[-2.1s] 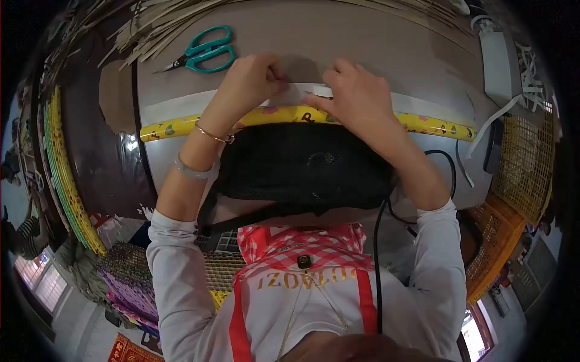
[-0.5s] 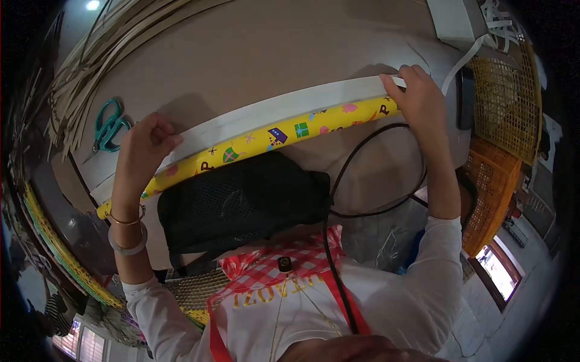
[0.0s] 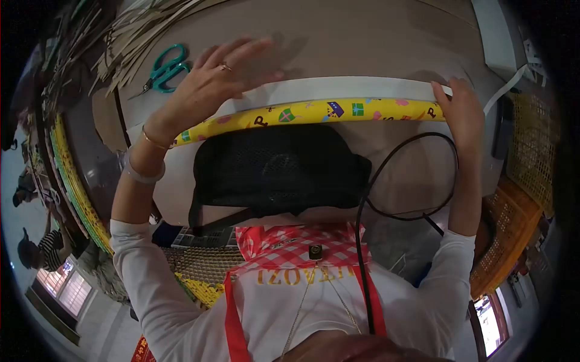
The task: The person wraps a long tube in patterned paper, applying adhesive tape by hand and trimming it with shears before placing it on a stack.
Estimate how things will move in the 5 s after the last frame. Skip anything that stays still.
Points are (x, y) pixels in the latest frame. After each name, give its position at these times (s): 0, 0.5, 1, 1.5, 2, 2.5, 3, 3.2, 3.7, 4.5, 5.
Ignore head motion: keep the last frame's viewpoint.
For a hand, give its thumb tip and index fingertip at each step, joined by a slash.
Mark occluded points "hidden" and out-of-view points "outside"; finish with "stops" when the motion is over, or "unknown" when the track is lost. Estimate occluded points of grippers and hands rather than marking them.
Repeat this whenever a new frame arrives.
yellow patterned paper-wrapped tube: (276, 116) (297, 105) (306, 109) (318, 111) (318, 112) (320, 113) (319, 112) (319, 112) (318, 111) (334, 109) (350, 111)
white tape roll: (446, 91) (441, 86) (454, 93) (489, 107) (487, 111) (486, 109) (484, 107) (484, 107) (482, 106) (483, 105) (490, 113)
left hand: (240, 86)/(270, 75) (320, 83)/(338, 79) (415, 89)/(425, 89) (412, 86)/(427, 87) (412, 88)/(428, 90) (417, 88)/(430, 90) (423, 88)/(431, 89) (428, 91)/(439, 93) (436, 91)/(444, 90) (454, 100)/(460, 98) (458, 104)/(458, 99)
right hand: (436, 84)/(450, 88) (436, 83)/(447, 86) (448, 95)/(461, 91) (478, 103)/(486, 103) (478, 105)/(486, 110) (476, 105)/(486, 105) (475, 103)/(485, 104) (475, 103)/(484, 103) (475, 102)/(484, 102) (476, 104)/(485, 101) (492, 99)/(497, 106)

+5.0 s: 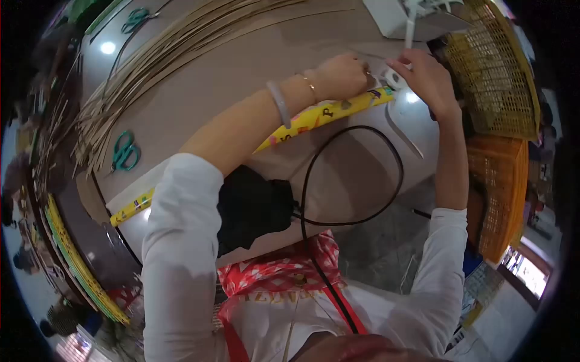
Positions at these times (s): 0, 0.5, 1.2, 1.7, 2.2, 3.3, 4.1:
yellow patterned paper-wrapped tube: (263, 145) (219, 161) (281, 133) stops
teal-handled shears: (123, 154) (120, 163) (468, 149) (424, 165) (417, 146) (412, 110) (408, 111)
left hand: (361, 90)/(361, 86) (367, 77)/(366, 71) (375, 71)/(380, 68) (400, 91)/(398, 79) unknown
right hand: (386, 63)/(400, 67) (129, 161)/(119, 155) (471, 173)/(454, 138) (416, 177)/(427, 162) (412, 156)/(426, 145) (406, 116)/(417, 109) (400, 117)/(414, 115)

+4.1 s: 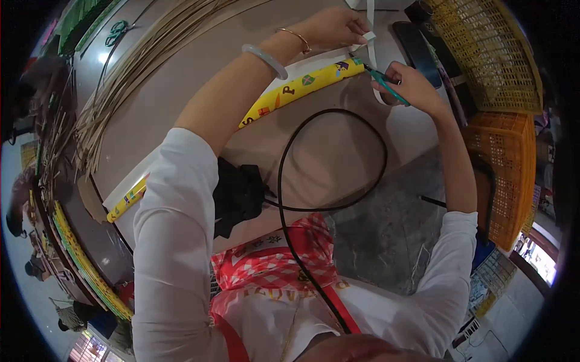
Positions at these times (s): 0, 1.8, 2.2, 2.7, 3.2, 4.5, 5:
yellow patterned paper-wrapped tube: (246, 119) hidden (276, 102) (209, 132) (160, 175) (129, 201) (136, 199)
teal-handled shears: (380, 79) (378, 83) (393, 81) (395, 87) stops
right hand: (373, 87)/(393, 85) (374, 90)/(392, 84) (391, 89)/(406, 85) (391, 85)/(398, 76) (226, 123)/(229, 113) (102, 206)/(101, 201) (105, 206)/(105, 200)

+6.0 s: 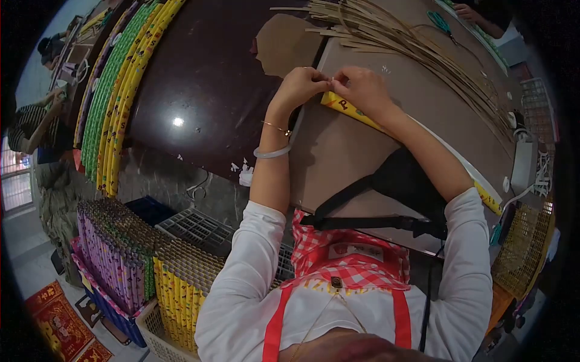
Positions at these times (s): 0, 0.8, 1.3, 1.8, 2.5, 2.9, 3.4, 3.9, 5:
yellow patterned paper-wrapped tube: (390, 133) (388, 132) (397, 135) (388, 130) (398, 138) (402, 138) (400, 139) (386, 132) (402, 138)

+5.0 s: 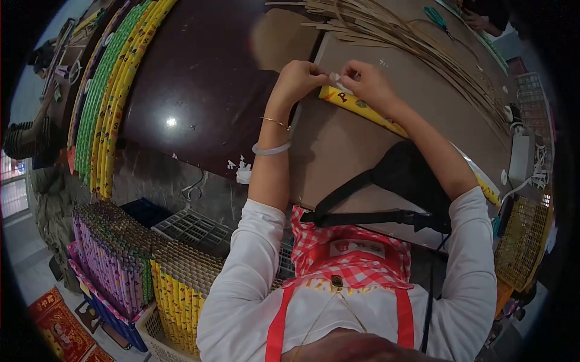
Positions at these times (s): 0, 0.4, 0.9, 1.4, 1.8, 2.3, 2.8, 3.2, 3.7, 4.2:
yellow patterned paper-wrapped tube: (401, 131) (424, 141) (430, 146) (426, 144) (423, 141) (436, 149) (441, 152) (448, 156) stops
teal-handled shears: (496, 225) (496, 225) (496, 225) (496, 225) (496, 225) (496, 225) (496, 225) (493, 223) (490, 221) (489, 201)
white tape backing strip: (334, 78) (379, 97) (327, 75) (468, 165) (466, 186) (469, 173) stops
left hand: (325, 80)/(319, 77) (323, 78)/(321, 74) (323, 77)/(319, 75) (323, 76)/(315, 73) (313, 75)/(305, 70) (366, 116)/(375, 99) (380, 116)/(388, 100) (442, 132)/(444, 126) (445, 121)/(443, 119) (446, 134)/(445, 132)
right hand: (342, 78)/(346, 75) (408, 102)/(411, 103) (332, 78)/(340, 81) (499, 193)/(499, 195) (519, 218)/(521, 215) (476, 191)/(483, 178) (487, 183)/(490, 175) (498, 196)/(500, 192) (488, 224)/(493, 220) (483, 209)/(490, 200)

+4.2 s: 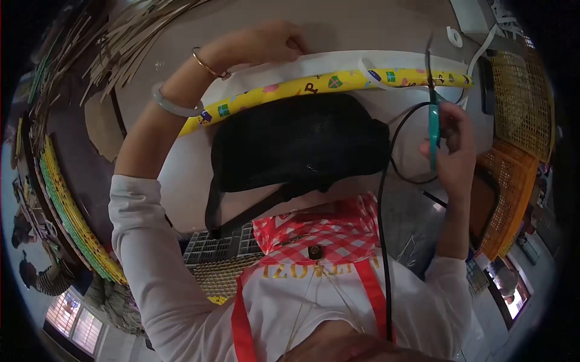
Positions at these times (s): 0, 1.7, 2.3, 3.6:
teal-handled shears: (433, 113) (347, 107) (344, 104) (344, 98)
right hand: (420, 138)/(435, 109) (349, 118)/(374, 106) (346, 115)/(374, 105) (347, 104)/(362, 100)

